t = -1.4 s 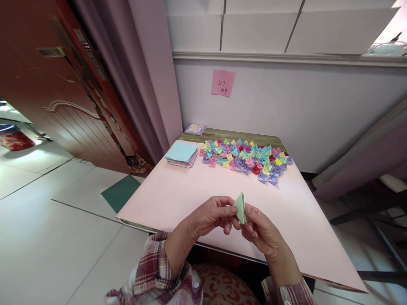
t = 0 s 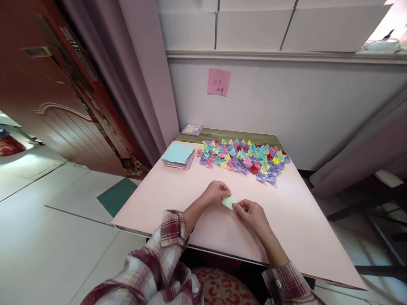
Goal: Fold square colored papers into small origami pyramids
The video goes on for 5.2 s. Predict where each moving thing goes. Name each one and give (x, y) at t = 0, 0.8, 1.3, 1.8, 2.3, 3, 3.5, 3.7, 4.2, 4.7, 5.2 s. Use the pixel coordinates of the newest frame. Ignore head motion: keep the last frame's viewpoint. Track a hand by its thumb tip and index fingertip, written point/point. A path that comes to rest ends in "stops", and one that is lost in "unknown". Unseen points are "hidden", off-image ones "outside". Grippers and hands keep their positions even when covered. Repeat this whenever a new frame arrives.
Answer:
left hand: (230, 194)/(230, 194) (225, 201)/(228, 202) (226, 198)/(226, 201) (224, 195)/(225, 195) (223, 196)/(225, 196) (225, 198)/(229, 199) (227, 194)/(225, 201) (229, 196)/(225, 201) (226, 197)/(227, 196) (225, 206)/(224, 204) (227, 207)/(225, 205)
right hand: (235, 204)/(238, 210) (234, 201)/(231, 201) (234, 199)/(233, 200) (232, 194)/(235, 198) (234, 196)/(235, 196) (236, 198)/(236, 201) (239, 199)/(236, 195) (236, 197)/(235, 195) (235, 199)/(231, 200) (233, 205)/(230, 203) (232, 207)/(230, 203)

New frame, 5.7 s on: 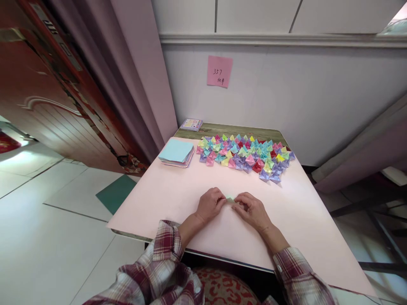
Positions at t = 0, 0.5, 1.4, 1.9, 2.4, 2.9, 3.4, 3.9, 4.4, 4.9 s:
light green origami paper: (230, 200) (229, 200) (227, 202) (238, 196) (245, 181) (246, 167) (241, 166) (245, 175) (242, 174) (244, 171)
left hand: (225, 199)/(225, 203) (224, 198)/(225, 198) (222, 202)/(224, 202) (242, 197)/(239, 201) (247, 186)/(245, 194) (246, 171)/(239, 173) (244, 166)/(236, 168) (247, 175)/(240, 179) (247, 176)/(237, 177) (247, 173)/(241, 175)
right hand: (235, 205)/(234, 203) (234, 198)/(237, 200) (230, 201)/(233, 203) (241, 192)/(243, 192) (249, 181)/(248, 186) (251, 166)/(247, 169) (246, 167)/(242, 169) (250, 175)/(247, 176) (248, 178)/(246, 178) (248, 172)/(245, 174)

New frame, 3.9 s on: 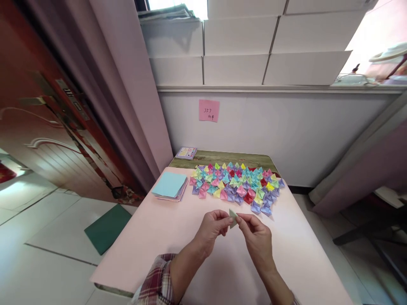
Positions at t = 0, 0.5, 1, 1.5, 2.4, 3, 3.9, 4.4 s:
left hand: (234, 219)/(229, 222) (234, 221)/(225, 221) (233, 219)/(229, 220) (229, 217)/(228, 221) (234, 223)/(226, 209) (233, 220)/(232, 221) (232, 227)/(231, 222) (230, 220)/(227, 219)
right hand: (237, 219)/(236, 218) (235, 222)/(235, 221) (235, 216)/(234, 216) (235, 219)/(232, 216) (232, 222)/(232, 216) (232, 223)/(233, 213) (241, 231)/(231, 227) (233, 222)/(234, 222)

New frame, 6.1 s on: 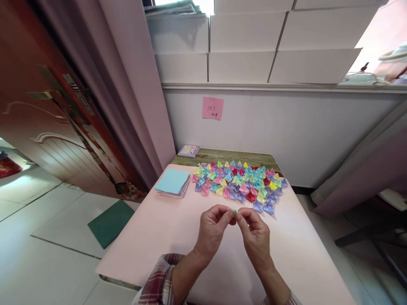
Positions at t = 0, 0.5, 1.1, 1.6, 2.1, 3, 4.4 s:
light green origami paper: (235, 213) (236, 214) (232, 228) (234, 227) (229, 231) stops
left hand: (235, 212)/(232, 211) (235, 214)/(232, 208) (204, 220)/(204, 214) (232, 225)/(235, 227) (220, 228)/(223, 230) (221, 238)/(224, 238) (224, 233)/(227, 234)
right hand: (237, 216)/(237, 218) (237, 216)/(243, 208) (249, 223)/(248, 217) (237, 228)/(237, 228) (238, 232)/(237, 234) (236, 239)/(232, 238) (232, 231)/(231, 231)

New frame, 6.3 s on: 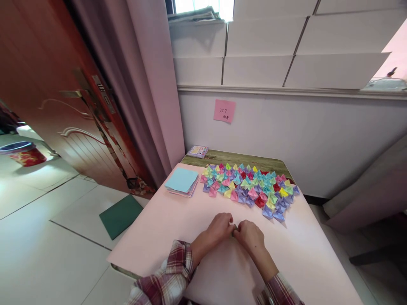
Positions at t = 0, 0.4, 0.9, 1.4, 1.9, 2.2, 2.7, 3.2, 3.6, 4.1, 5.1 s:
light green origami paper: (233, 227) (236, 224) (239, 229) (234, 231) (234, 230) (234, 229) (267, 187) hidden hidden hidden hidden
light blue square paper sheet: (182, 180) (182, 180) (182, 180) (182, 180) (182, 180) (182, 180) (182, 180) (182, 180) (182, 180) (181, 179) (226, 231)
left hand: (230, 225)/(232, 222) (233, 233)/(234, 229) (231, 234)/(237, 236) (231, 235)/(231, 237) (231, 233)/(230, 236) (227, 232)/(233, 228) (217, 227)/(221, 224) (217, 228)/(222, 227) (194, 201)/(195, 200) (183, 189)/(186, 190) (224, 253)/(228, 240)
right hand: (238, 230)/(239, 233) (241, 223)/(237, 234) (248, 226)/(245, 229) (237, 232)/(236, 232) (238, 232)/(237, 233) (240, 230)/(237, 231) (264, 187)/(263, 190) (269, 199)/(265, 202) (246, 239)/(244, 239) (247, 239)/(244, 238) (244, 245)/(238, 241)

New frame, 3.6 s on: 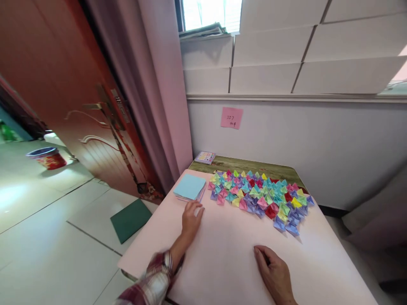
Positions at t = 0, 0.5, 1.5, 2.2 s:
light blue square paper sheet: (189, 186) (190, 185) (236, 243) (244, 255)
left hand: (203, 208)/(203, 207) (192, 196)/(194, 197) (234, 266)/(238, 253) (229, 260)/(234, 260)
right hand: (257, 252)/(255, 251) (258, 252)/(255, 251) (256, 258)/(248, 254) (265, 259)/(255, 244)

